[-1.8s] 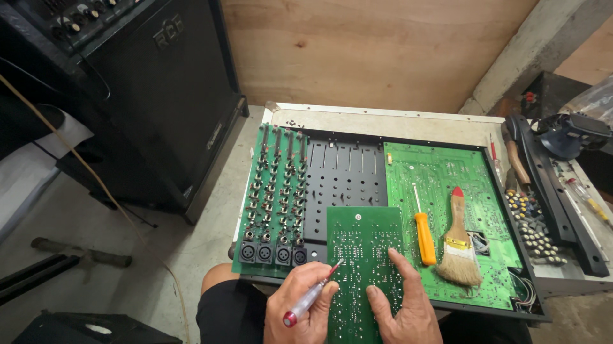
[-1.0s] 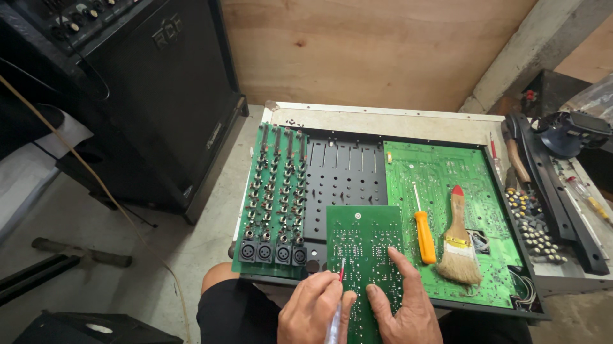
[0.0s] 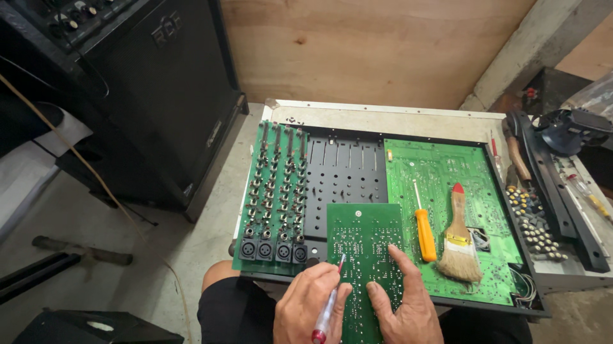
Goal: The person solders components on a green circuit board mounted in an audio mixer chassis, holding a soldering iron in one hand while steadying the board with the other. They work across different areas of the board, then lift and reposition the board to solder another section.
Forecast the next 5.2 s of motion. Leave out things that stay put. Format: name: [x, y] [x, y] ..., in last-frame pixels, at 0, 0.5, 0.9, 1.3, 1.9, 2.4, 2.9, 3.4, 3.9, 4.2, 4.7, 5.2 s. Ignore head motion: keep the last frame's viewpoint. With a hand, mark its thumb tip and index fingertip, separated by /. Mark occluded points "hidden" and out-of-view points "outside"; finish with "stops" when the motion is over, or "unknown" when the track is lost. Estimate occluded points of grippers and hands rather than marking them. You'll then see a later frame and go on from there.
clear and red tester screwdriver: [330, 300] [319, 305] [331, 305] [335, 303] [337, 300] [332, 297] [331, 293] [333, 291] [339, 290] [342, 292] [349, 295] [379, 290]
left hand: [347, 285]/[335, 275] [340, 290]/[324, 279] [351, 293]/[336, 281] [352, 289]/[337, 280] [351, 285]/[338, 276] [347, 280]/[333, 271] [348, 275]/[333, 267] [348, 274]/[334, 264] [353, 275]/[342, 265] [356, 276]/[343, 265] [355, 286]/[346, 268] [350, 276]/[318, 252]
right hand: [371, 287]/[395, 248] [372, 287]/[396, 249] [372, 288]/[396, 249] [372, 287]/[395, 249] [372, 287]/[395, 249] [374, 288]/[397, 249] [373, 287]/[398, 249] [373, 287]/[397, 249] [373, 287]/[396, 248] [373, 287]/[397, 248] [368, 314]/[369, 275] [379, 302]/[385, 284]

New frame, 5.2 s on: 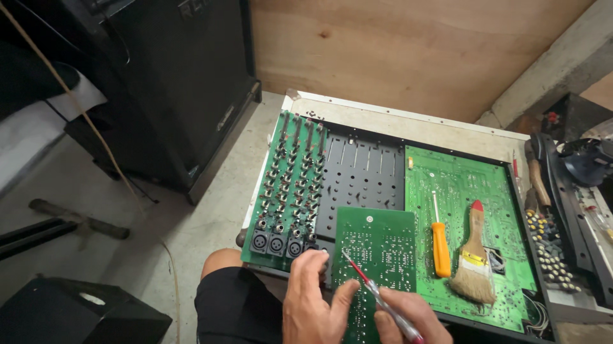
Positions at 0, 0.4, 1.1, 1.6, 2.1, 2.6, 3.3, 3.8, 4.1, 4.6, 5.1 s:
clear and red tester screwdriver: [380, 297] [399, 292] [396, 289] [395, 290] [392, 289] [396, 289] [408, 257] [408, 255] [406, 254] [401, 254] [399, 254]
left hand: [354, 280]/[325, 252] [359, 273]/[334, 237] [364, 261]/[345, 236] [366, 261]/[345, 236] [363, 259]/[343, 234] stops
right hand: [378, 309]/[387, 292] [398, 306]/[404, 293] [396, 301]/[400, 288] [393, 302]/[398, 290] [388, 302]/[394, 290] [392, 300]/[396, 287] [414, 257]/[416, 248] [415, 253]/[417, 245] [413, 254]/[413, 245] [410, 254]/[408, 245] [408, 254]/[407, 246]

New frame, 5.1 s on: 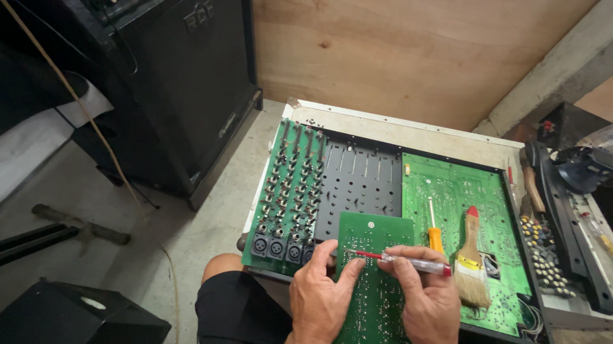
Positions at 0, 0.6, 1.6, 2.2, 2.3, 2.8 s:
clear and red tester screwdriver: [397, 260] [410, 264] [404, 263] [415, 272] [414, 276] [400, 289]
right hand: [406, 260]/[406, 252] [418, 264]/[420, 256] [409, 262]/[407, 255] [410, 272]/[424, 266] [413, 273]/[422, 264] [389, 286]/[397, 275]

